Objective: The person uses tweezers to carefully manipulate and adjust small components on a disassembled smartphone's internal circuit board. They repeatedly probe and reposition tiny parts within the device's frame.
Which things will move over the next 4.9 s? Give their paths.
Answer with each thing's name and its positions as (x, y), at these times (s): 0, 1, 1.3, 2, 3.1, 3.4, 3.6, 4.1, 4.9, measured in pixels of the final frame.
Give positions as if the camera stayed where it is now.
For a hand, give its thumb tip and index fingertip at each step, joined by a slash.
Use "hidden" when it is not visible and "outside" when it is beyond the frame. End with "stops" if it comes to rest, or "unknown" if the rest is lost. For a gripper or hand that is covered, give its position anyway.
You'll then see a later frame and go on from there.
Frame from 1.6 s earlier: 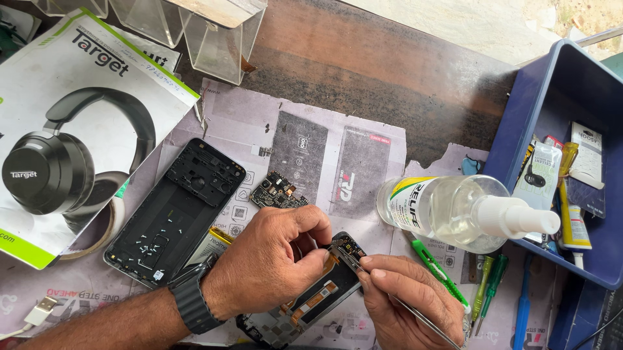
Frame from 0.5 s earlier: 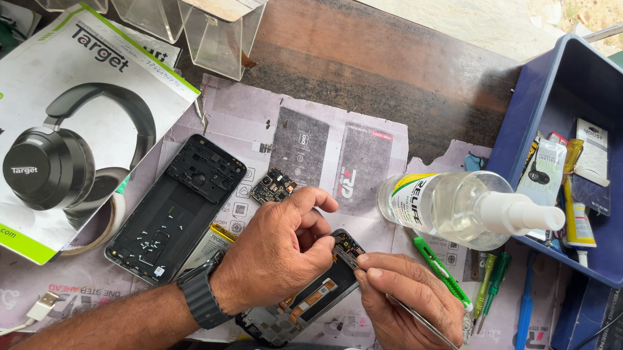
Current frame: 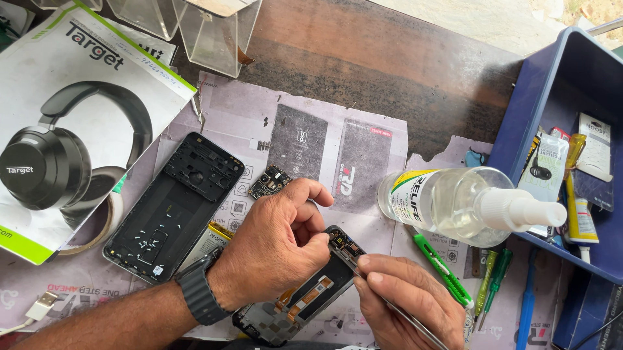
metal tweezers: (387, 299) (390, 297) (390, 296) (391, 296) (389, 298) (385, 299) (384, 299) (381, 303) (458, 329)
left hand: (326, 239)/(325, 221) (327, 237)/(326, 208) (327, 238)/(326, 208) (327, 239)/(325, 209) (328, 239)/(326, 209) (326, 239)/(326, 216) stops
right hand: (356, 279)/(376, 273) (353, 272)/(369, 265) (354, 270)/(370, 265) (356, 274)/(374, 268) (356, 274)/(374, 268) (355, 276)/(375, 272) (351, 275)/(369, 270) (349, 283)/(366, 276) (414, 293)/(424, 275)

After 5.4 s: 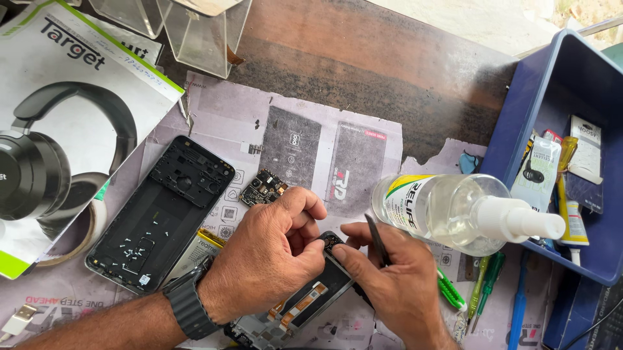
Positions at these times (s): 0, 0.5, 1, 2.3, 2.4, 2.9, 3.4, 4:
left hand: (321, 245)/(321, 222) (321, 246)/(320, 224) (318, 247)/(321, 221) (308, 241)/(321, 225) (308, 241)/(321, 225) (319, 245)/(320, 226) (317, 248)/(319, 226) (322, 249)/(322, 223)
right hand: (337, 255)/(346, 233) (335, 252)/(338, 243) stops

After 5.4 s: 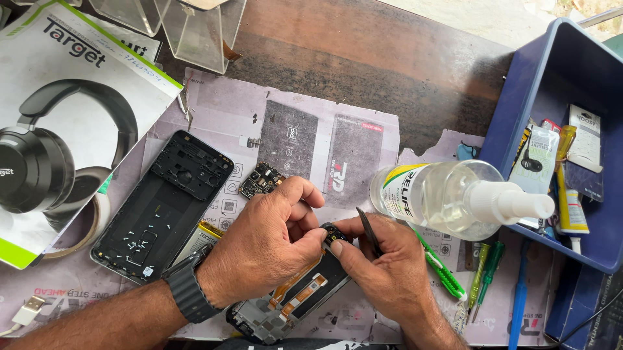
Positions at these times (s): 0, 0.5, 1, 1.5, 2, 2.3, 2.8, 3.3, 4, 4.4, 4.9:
metal tweezers: (378, 256) (413, 324) (363, 298) (363, 298) (366, 298) (366, 298) (365, 297) (366, 297) (366, 299) stops
left hand: (321, 236)/(319, 210) (324, 232)/(332, 224) (325, 232)/(330, 226) (325, 232)/(330, 227) (326, 233)/(330, 227) (326, 233)/(330, 227) (325, 233)/(329, 228) (323, 234)/(327, 227) (326, 236)/(334, 228) (326, 239)/(333, 228) (325, 237)/(332, 233)
right hand: (335, 248)/(335, 230) (391, 312)/(385, 287) (352, 309)/(372, 304) (352, 308)/(373, 303) (356, 308)/(376, 302) (355, 308)/(375, 302) (353, 308)/(375, 301) (354, 308)/(377, 301) (351, 312)/(372, 305) stops

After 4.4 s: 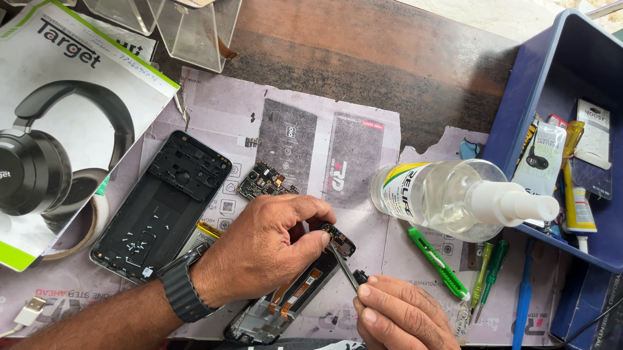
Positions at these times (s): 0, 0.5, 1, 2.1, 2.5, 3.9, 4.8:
metal tweezers: (364, 298) (362, 300) (365, 298) (369, 297) (371, 298) (401, 279) (383, 262)
left hand: (325, 239)/(332, 228) (324, 236)/(331, 233) (325, 235)/(330, 230) (324, 238)/(330, 233) (324, 237)/(328, 231) (326, 238)/(336, 232) (310, 234)/(331, 222)
right hand: (350, 310)/(370, 306) (354, 311)/(373, 307) (354, 309)/(374, 303) (358, 298)/(379, 296) (361, 297)/(384, 299) (364, 261)/(374, 235) (337, 249)/(341, 236)

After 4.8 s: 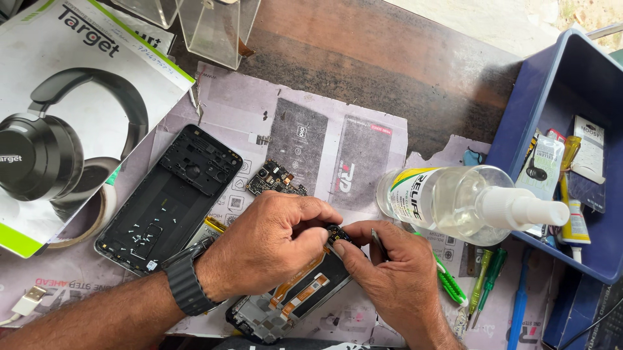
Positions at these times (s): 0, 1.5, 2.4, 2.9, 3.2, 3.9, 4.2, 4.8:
metal tweezers: (386, 262) (386, 260) (421, 313) (418, 311) (419, 310) (397, 288) stops
left hand: (317, 233)/(337, 222) (323, 230)/(338, 232) (323, 234)/(337, 225) (322, 235)/(338, 222) (322, 233)/(338, 221) (324, 231)/(337, 222) (324, 231)/(337, 222) (331, 229)/(337, 226)
right hand: (340, 249)/(345, 236) (338, 254)/(344, 236) (421, 288)/(404, 284) (383, 299)/(401, 282) (384, 288)/(406, 279) (360, 268)/(381, 260) stops

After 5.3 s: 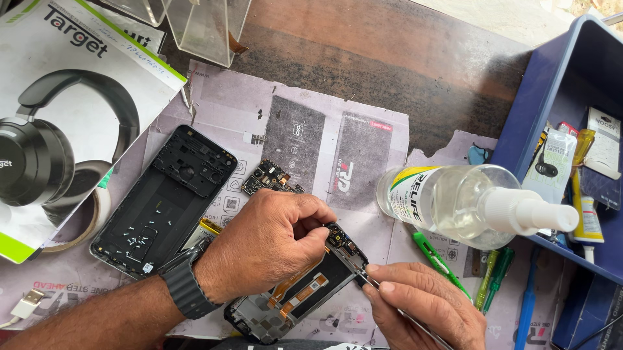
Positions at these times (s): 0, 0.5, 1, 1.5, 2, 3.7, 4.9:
left hand: (328, 236)/(334, 230) (330, 234)/(335, 229) (329, 234)/(333, 229) (330, 236)/(333, 230) (330, 234)/(334, 231) (338, 274)/(337, 268) (300, 230)/(307, 225)
right hand: (367, 283)/(388, 281) (355, 280)/(375, 277) (355, 283)/(375, 277) (354, 287)/(373, 279) (353, 284)/(374, 279) (330, 252)/(333, 231) (342, 248)/(345, 223)

